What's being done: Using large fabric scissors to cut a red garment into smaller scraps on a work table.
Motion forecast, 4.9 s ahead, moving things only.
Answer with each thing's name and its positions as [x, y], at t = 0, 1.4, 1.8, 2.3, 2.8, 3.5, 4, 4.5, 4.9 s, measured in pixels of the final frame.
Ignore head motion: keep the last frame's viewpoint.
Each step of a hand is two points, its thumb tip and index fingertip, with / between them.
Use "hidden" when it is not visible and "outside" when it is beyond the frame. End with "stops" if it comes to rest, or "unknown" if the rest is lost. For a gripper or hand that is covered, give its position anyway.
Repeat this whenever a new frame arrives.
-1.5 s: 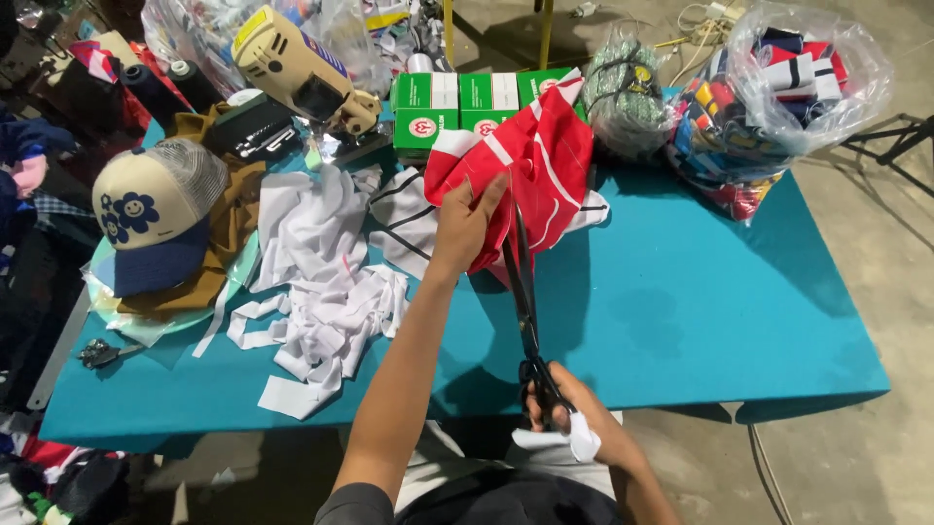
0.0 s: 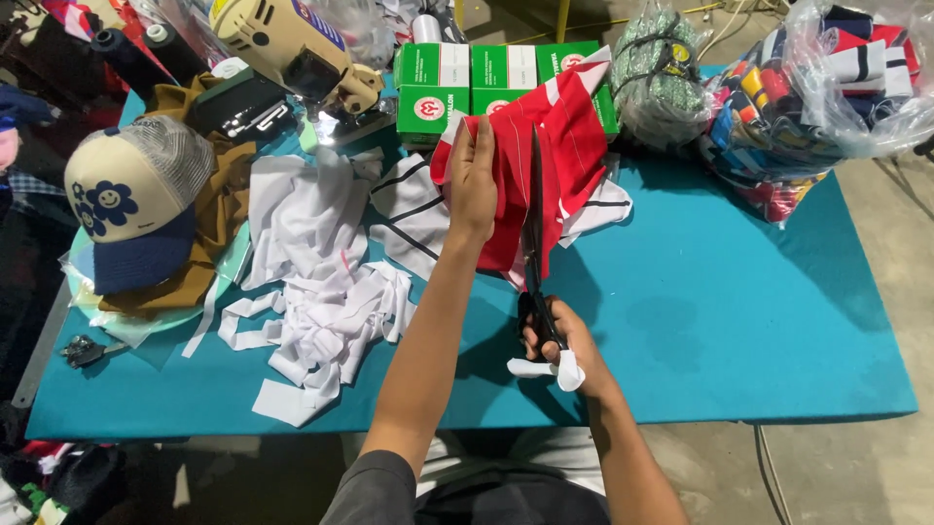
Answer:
red garment with white stripes: [528, 157] [525, 161] [541, 159] [539, 160] [538, 159] [528, 175] stops
large black fabric scissors: [534, 265] [534, 266] [548, 267] [548, 265] [546, 260] [573, 309] [565, 310] stops
left hand: [486, 125]/[508, 128] [488, 121]/[507, 127] [524, 137]/[540, 117] [527, 143]/[545, 125] [523, 136]/[540, 121] [490, 125]/[506, 135] [504, 225]/[500, 225] [477, 212]/[489, 208] [487, 213]/[489, 209]
right hand: [537, 349]/[525, 324] [527, 338]/[533, 330] [546, 348]/[534, 321] [531, 334]/[533, 329] [533, 331]/[534, 323] [609, 370]/[558, 367] [600, 364]/[555, 373] [598, 381]/[559, 379] [595, 385]/[579, 391]

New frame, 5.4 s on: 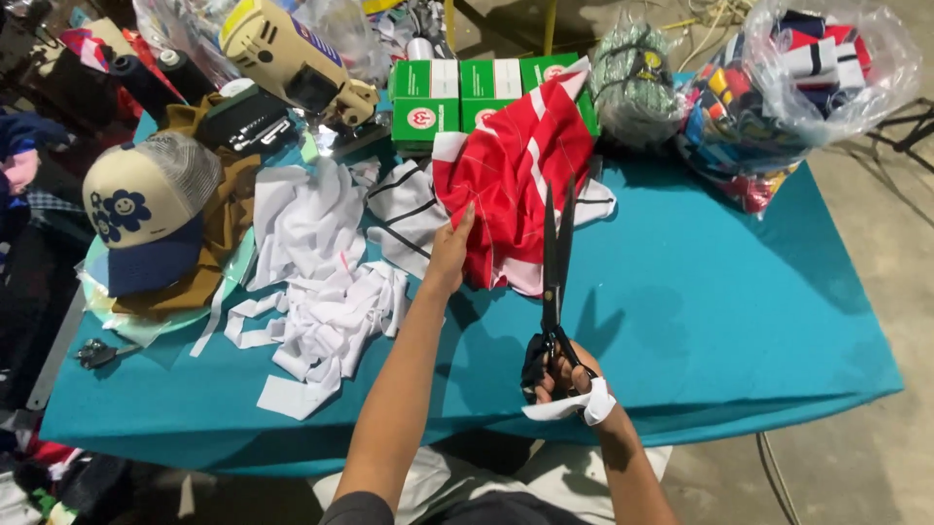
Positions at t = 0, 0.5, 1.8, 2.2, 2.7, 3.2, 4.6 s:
large black fabric scissors: [552, 300] [542, 340] [527, 245] [526, 245] [521, 248] [524, 244] [523, 240]
left hand: [474, 207]/[486, 216] [485, 173]/[495, 177] [497, 141]/[504, 168] [492, 131]/[505, 163] [478, 123]/[493, 147] [485, 125]/[504, 138] [473, 126]/[499, 134]
right hand: [576, 372]/[545, 369] [564, 426]/[543, 410] [535, 322]/[522, 301] [538, 324]/[524, 306] [540, 330]/[520, 309] [536, 327]/[525, 306] [527, 315]/[530, 307]

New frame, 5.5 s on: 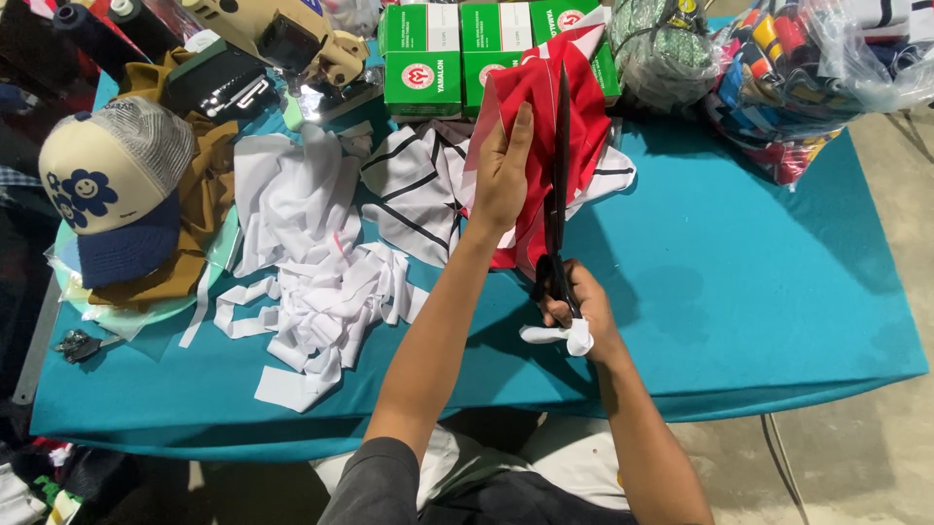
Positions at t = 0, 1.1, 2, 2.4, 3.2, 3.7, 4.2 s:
red garment with white stripes: [543, 140] [541, 143] [537, 143] [537, 147] [541, 177] stops
large black fabric scissors: [556, 219] [557, 214] [566, 295] [562, 291] [576, 366] [560, 350] [556, 317]
left hand: [527, 114]/[551, 102] [518, 114]/[538, 103] [468, 104]/[495, 99] [545, 86]/[539, 105] [498, 148]/[491, 187] [521, 176]/[513, 205] [537, 193]/[511, 221]
right hand: [555, 306]/[550, 291] [544, 297]/[565, 288] [610, 367]/[552, 362] [608, 369]/[565, 348] [629, 458]/[573, 429] [614, 448]/[554, 408] [583, 417]/[550, 385]

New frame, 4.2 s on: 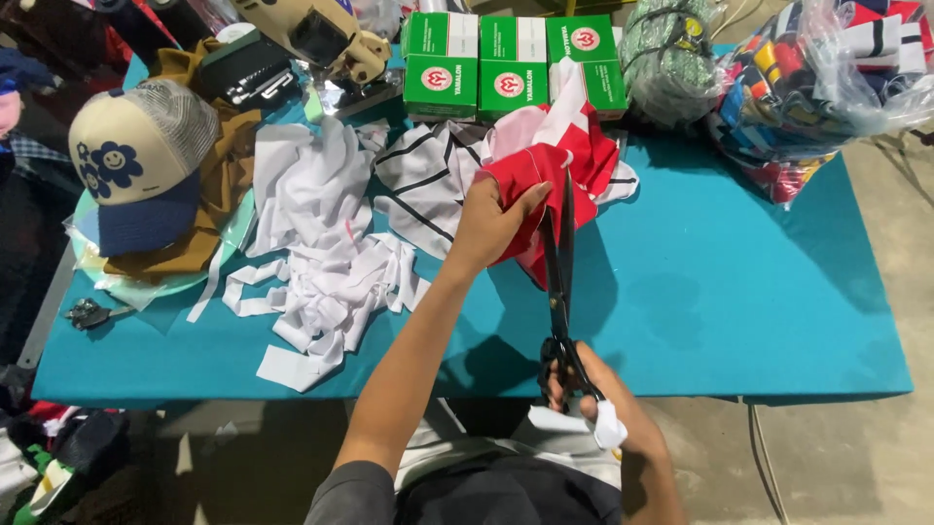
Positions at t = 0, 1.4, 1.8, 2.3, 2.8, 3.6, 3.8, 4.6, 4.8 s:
red garment with white stripes: [552, 175] [563, 147] [565, 149] [564, 145] [562, 147] [562, 147] [559, 146] [562, 89] [533, 164]
large black fabric scissors: [559, 306] [554, 224] [554, 224] [553, 224] [551, 224] [551, 223] [551, 226] [583, 288] [590, 287]
left hand: [547, 187]/[521, 213] [528, 113]/[551, 140] [526, 115]/[548, 143] [524, 105]/[547, 133] [522, 105]/[544, 135] [519, 99]/[531, 135] [521, 96]/[527, 138] outside [527, 91]/[530, 114]
right hand: [581, 399]/[549, 375] [548, 301]/[544, 289] [546, 302]/[543, 292] [543, 303]/[542, 298] [541, 299]/[545, 295] [546, 299]/[552, 299] [545, 307]/[552, 302] [623, 362]/[575, 352] [635, 366]/[578, 342]

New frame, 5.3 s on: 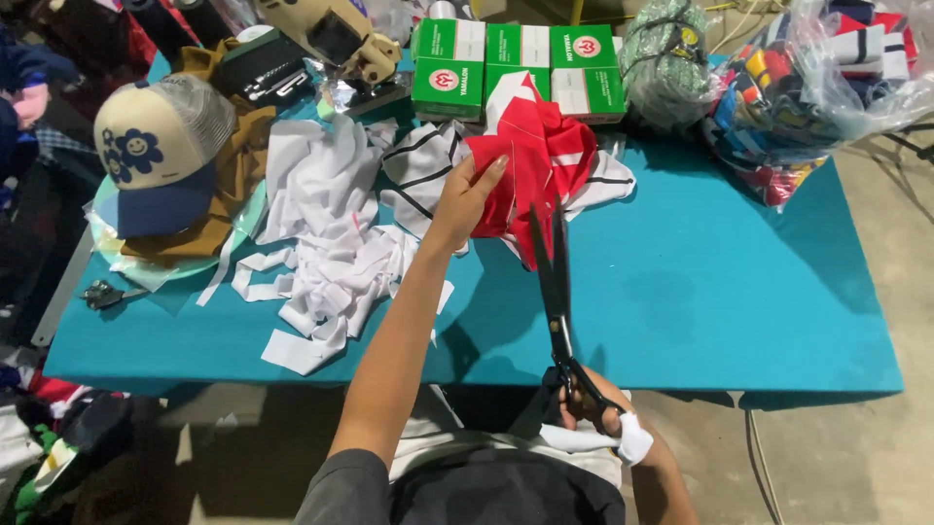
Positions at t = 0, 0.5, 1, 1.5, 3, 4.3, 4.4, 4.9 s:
red garment with white stripes: [531, 163] [536, 160] [534, 160] [541, 153] [539, 140] stops
large black fabric scissors: [559, 330] [548, 311] [536, 238] [541, 234] [543, 218] [537, 217] [536, 219] [542, 224]
left hand: [502, 164]/[506, 154] [527, 172]/[524, 161] [505, 131]/[511, 172] [523, 129]/[519, 144] [498, 95]/[501, 79] [481, 91]/[490, 82] [480, 91]/[493, 79] [493, 96]/[496, 84]
right hand: [608, 411]/[559, 396] [578, 391]/[545, 380] [534, 325]/[528, 312] [576, 293]/[537, 309] [553, 302]/[536, 293] [531, 294]/[533, 287] [529, 293]/[533, 289] [544, 304]/[533, 290]

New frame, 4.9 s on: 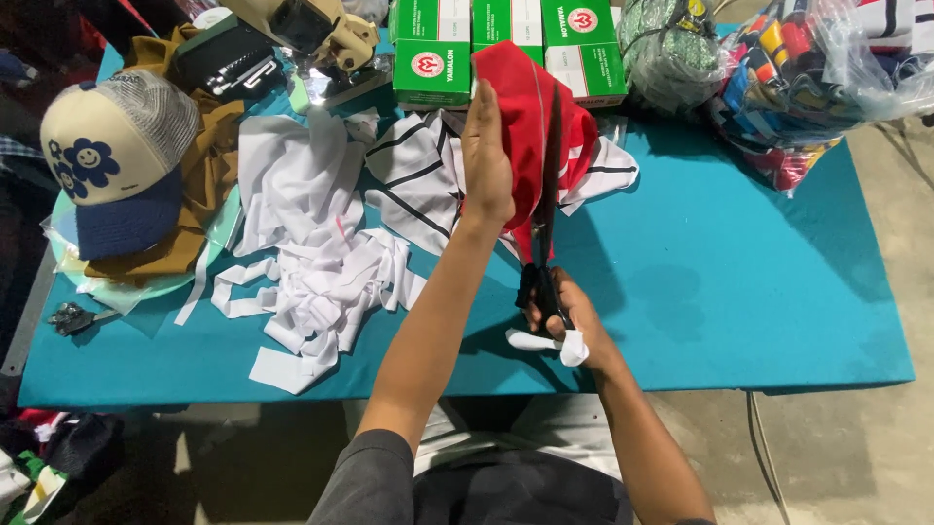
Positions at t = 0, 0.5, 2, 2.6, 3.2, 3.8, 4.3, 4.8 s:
red garment with white stripes: [531, 137] [545, 144] [550, 146] [548, 149] [550, 149] [545, 157] [534, 129] [530, 172]
large black fabric scissors: [543, 230] [562, 223] [564, 220] [568, 224] [565, 223] [552, 244] [600, 326] [597, 349]
left hand: [485, 95]/[487, 75] [525, 106]/[526, 83] [525, 110]/[526, 86] [537, 113]/[544, 88] [529, 109]/[532, 86] [526, 105]/[537, 139] [492, 36]/[507, 10] [504, 189]/[501, 204]
right hand: [549, 322]/[534, 299] [563, 314]/[545, 289] [560, 309]/[546, 291] [569, 314]/[551, 288] [564, 310]/[552, 293] [570, 331]/[541, 320] [651, 430]/[588, 401] [646, 446]/[596, 415]

